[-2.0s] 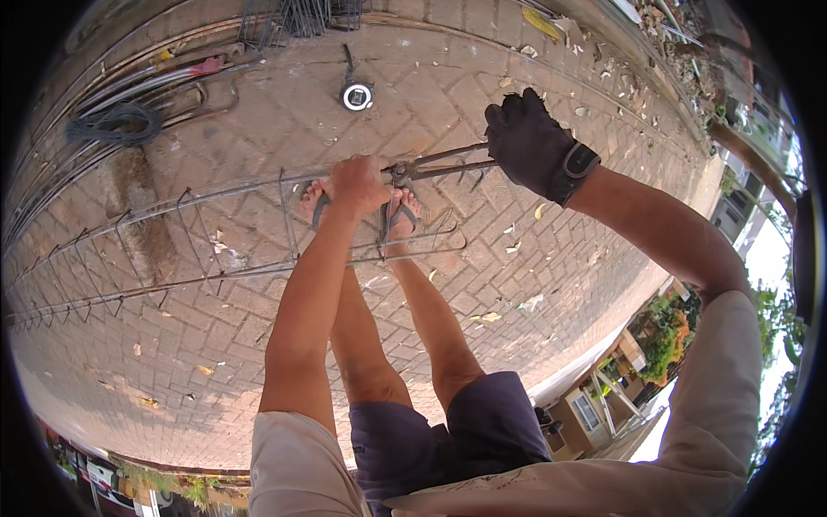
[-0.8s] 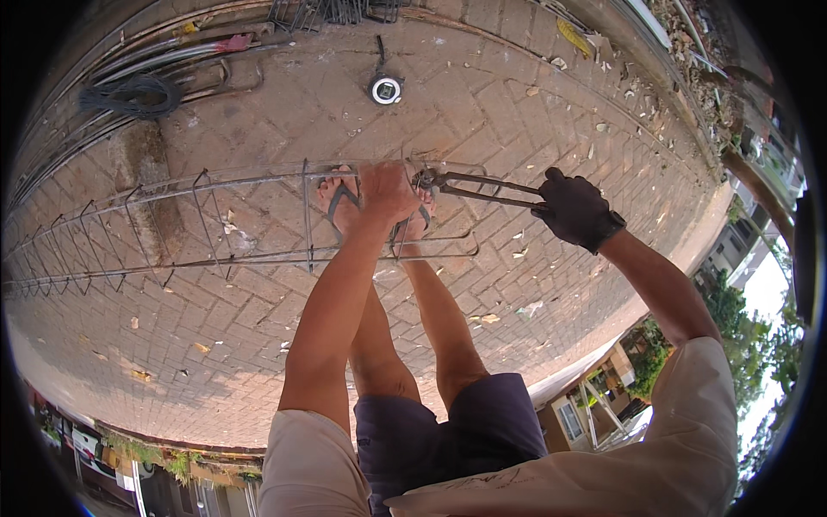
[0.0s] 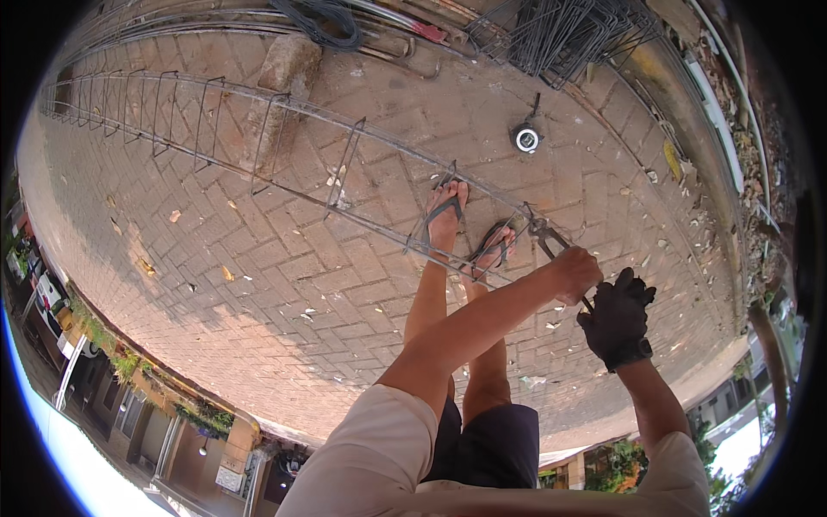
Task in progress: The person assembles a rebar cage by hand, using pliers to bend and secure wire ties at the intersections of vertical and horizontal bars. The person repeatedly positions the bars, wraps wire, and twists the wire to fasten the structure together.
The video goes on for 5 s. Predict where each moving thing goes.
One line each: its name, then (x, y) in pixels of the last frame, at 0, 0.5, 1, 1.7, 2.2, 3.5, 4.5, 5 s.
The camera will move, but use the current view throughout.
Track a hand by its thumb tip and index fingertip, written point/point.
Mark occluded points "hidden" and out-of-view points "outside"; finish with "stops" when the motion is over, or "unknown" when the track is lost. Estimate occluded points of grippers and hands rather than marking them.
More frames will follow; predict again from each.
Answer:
long-handled steel pliers: (558, 252) (556, 245) (562, 247) (560, 247) (557, 251) (536, 256) (519, 273) (551, 351)
left hand: (569, 290)/(577, 285) (592, 286)/(599, 258) (581, 285)/(585, 285) (581, 287)/(594, 287) (589, 300)/(589, 296) (483, 229)/(475, 224) (486, 209)/(487, 215) (537, 356)/(542, 354)
right hand: (596, 314)/(607, 296) (586, 310)/(590, 321) (604, 300)/(615, 304) (602, 306)/(614, 297) (581, 315)/(583, 328) (546, 285)/(545, 297) (511, 328)/(508, 315) (543, 378)/(528, 384)

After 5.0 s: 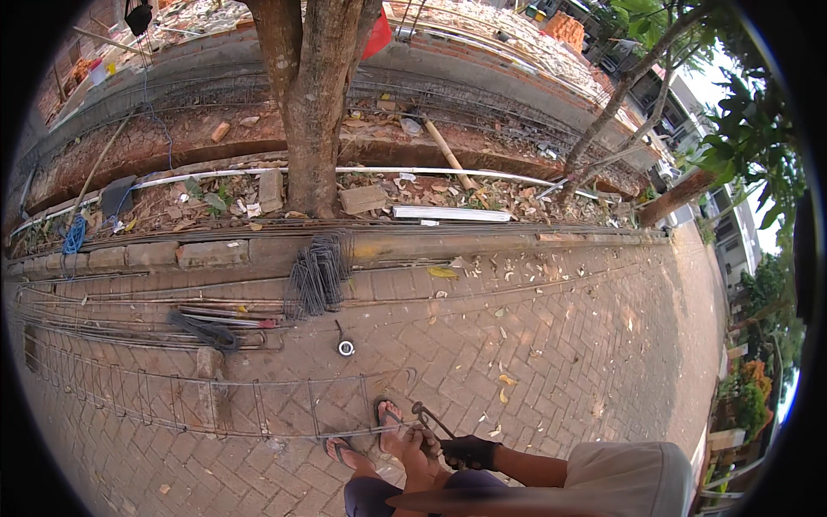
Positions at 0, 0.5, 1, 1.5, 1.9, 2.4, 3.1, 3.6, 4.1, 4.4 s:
long-handled steel pliers: (435, 427) (404, 434) outside outside (170, 513) (130, 484) (146, 424) stops
long steel rebar rod: hidden hidden hidden hidden hidden hidden (66, 358) (82, 365) (66, 373) (70, 374)
bunch of thin tie wires: (420, 433) (355, 485) outside hidden hidden hidden (55, 357) (81, 364) (69, 376) (70, 373)
left hand: (414, 431)/(416, 428) (356, 483)/(356, 475) outside unknown
right hand: (443, 442)/(442, 454) (426, 472)/(417, 466) outside outside outside (135, 503)/(145, 507) (152, 446)/(158, 442) (126, 432)/(131, 432) (72, 390)/(75, 385) (69, 375)/(72, 369)

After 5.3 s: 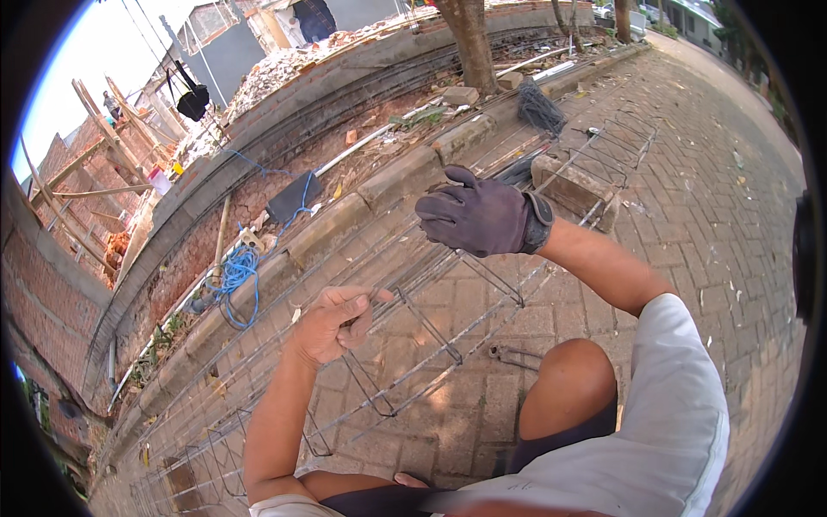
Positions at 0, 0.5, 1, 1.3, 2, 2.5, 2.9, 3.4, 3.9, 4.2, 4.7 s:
long steel rebar rod: (381, 300) (382, 318) (362, 324) (390, 385) (404, 375) (398, 408) (373, 400) (373, 400) (373, 400) (273, 452) (353, 411)
bunch of thin tie wires: (424, 213) (448, 234) (451, 268) (478, 295) (488, 294) (462, 350) (508, 380) hidden hidden hidden hidden
left hand: (359, 291)/(379, 297) (373, 329)/(377, 314) (344, 325)/(354, 307) (354, 366)/(360, 360) (346, 340)/(356, 332) (413, 368)/(422, 349) (256, 315)/(249, 307) (152, 378)/(146, 374) (244, 507)/(242, 507) (225, 479)/(222, 478) (257, 473)/(255, 471)
right hand: (446, 229)/(430, 221) (476, 246)/(458, 242) (463, 284)/(464, 278) (489, 306)/(485, 302) (498, 309)/(493, 304) (492, 351)/(485, 347) (524, 378)/(514, 378) (517, 380)/(509, 369) (513, 385)/(502, 373) (512, 396)/(504, 382) (401, 407)/(403, 398)

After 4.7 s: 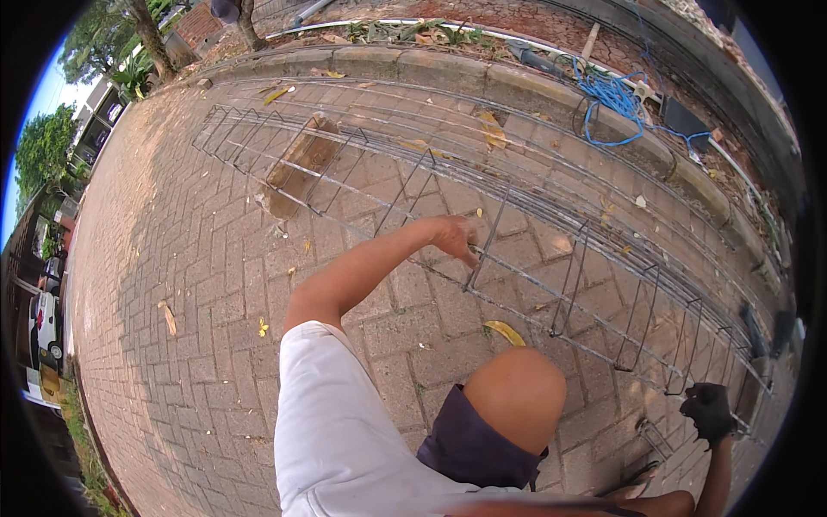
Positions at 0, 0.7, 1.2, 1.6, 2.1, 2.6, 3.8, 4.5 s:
long steel rebar rod: (560, 297) (565, 283) (566, 294) (566, 304) (566, 301) (541, 304) (581, 328) (590, 332)
bunch of thin tie wires: hidden hidden hidden hidden hidden (678, 355) (591, 452) hidden
left hand: (474, 265)/(463, 254) (473, 256)/(454, 247) (472, 261)/(451, 250) (466, 277)/(451, 267) (466, 278)/(453, 263) (447, 262)/(435, 251) (596, 348)/(596, 340) (593, 342)/(580, 337)
right hand: (688, 405)/(688, 398) (661, 369)/(658, 368) (662, 374)/(659, 374) (659, 382)/(655, 380) (653, 379)/(652, 378) (678, 358)/(678, 361) (591, 456)/(589, 455) (598, 446)/(596, 438)

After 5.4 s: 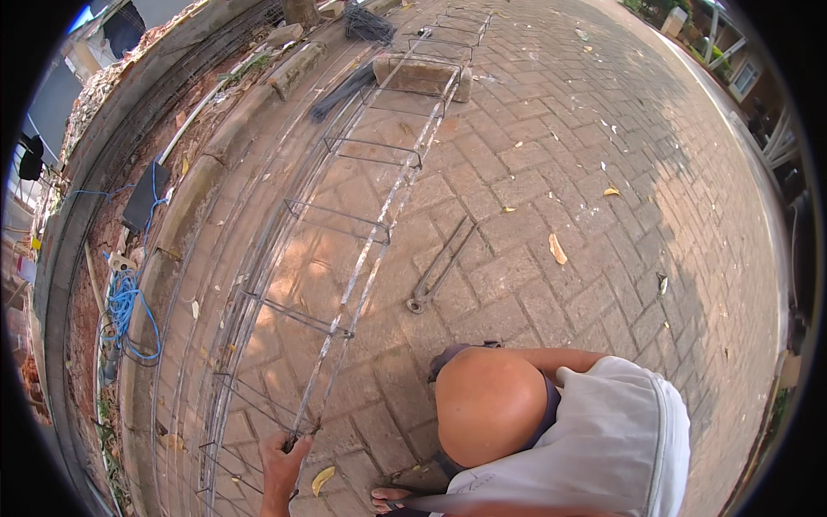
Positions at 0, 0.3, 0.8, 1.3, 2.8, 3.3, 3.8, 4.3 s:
long steel rebar rod: (297, 421) (296, 420) (299, 420) (302, 423) (308, 421) (307, 421) (309, 421) (313, 426)
bunch of thin tie wires: hidden hidden (437, 368) (435, 368) (334, 391) (328, 400) (324, 406) (313, 417)
left hand: (305, 439)/(299, 452) (305, 437)/(294, 452) (322, 430)/(304, 438) (311, 424)/(303, 435) (321, 415)/(311, 424) (316, 418)/(307, 427) (310, 415)/(306, 414) (295, 421)/(297, 420)
right hand: (442, 382)/(438, 377) (443, 375)/(439, 371) (444, 372)/(446, 371) (442, 375)/(442, 370) (344, 391)/(352, 379) (374, 379)/(371, 373) (328, 412)/(334, 404) (313, 420)/(327, 418)

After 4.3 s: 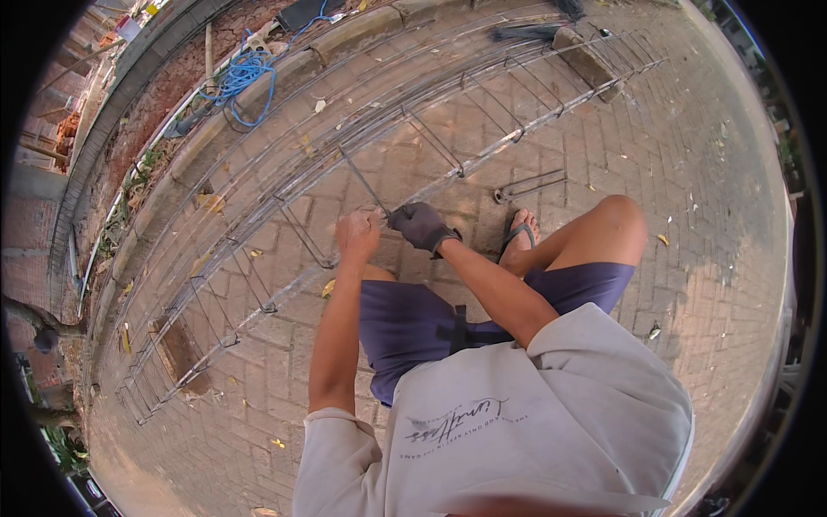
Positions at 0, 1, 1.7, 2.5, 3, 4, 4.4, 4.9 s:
bunch of thin tie wires: (389, 218) (400, 224) (395, 223) (397, 228) (401, 234) (398, 236) (391, 234) (408, 242)
left hand: (374, 213)/(372, 215) (389, 216)/(389, 212) (409, 209)/(403, 203) (396, 201)/(398, 191) (393, 246)/(383, 234) (395, 234)/(390, 230) (391, 238)/(393, 232) (400, 224)/(407, 230)
right hand: (392, 218)/(397, 226) (405, 227)/(407, 238) (394, 236)/(393, 241) (396, 236)/(398, 242) (400, 238)/(409, 245) (401, 239)/(409, 243) (395, 236)/(402, 240) (410, 259)/(415, 257)

